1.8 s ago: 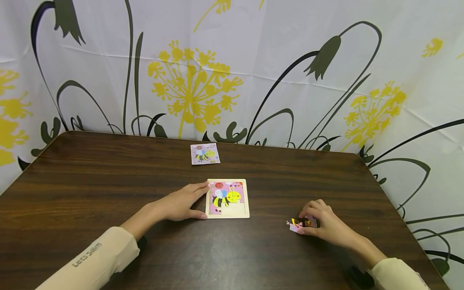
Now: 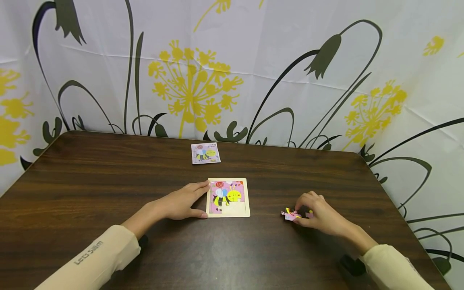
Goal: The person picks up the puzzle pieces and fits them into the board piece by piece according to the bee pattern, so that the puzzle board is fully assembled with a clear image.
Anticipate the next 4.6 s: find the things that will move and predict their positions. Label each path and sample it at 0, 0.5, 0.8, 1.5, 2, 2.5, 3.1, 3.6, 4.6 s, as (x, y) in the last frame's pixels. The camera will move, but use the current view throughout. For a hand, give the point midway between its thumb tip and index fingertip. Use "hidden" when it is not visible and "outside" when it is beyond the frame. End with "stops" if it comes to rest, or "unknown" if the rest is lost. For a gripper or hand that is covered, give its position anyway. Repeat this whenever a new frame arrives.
pink puzzle piece with bee legs: (291, 214) (277, 204) (264, 202) (234, 206) (228, 207) stops
right hand: (285, 215) (271, 205) (257, 201) (229, 205) (222, 207) stops

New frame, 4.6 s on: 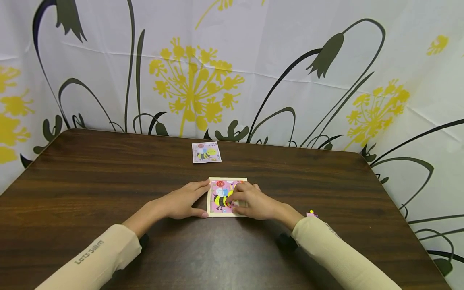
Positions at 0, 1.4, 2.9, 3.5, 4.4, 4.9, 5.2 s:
right hand: (221, 208) (243, 205) (302, 219) stops

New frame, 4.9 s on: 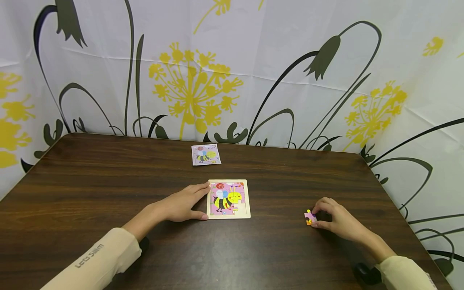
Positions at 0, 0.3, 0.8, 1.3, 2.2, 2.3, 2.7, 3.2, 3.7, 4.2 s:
pink corner puzzle piece with orange patch: (310, 217) (310, 217) (307, 216) (297, 210) (257, 206) (253, 207) (243, 208) (240, 209) stops
right hand: (300, 219) (301, 218) (298, 216) (287, 211) (248, 206) (243, 206) (234, 207) (232, 208) stops

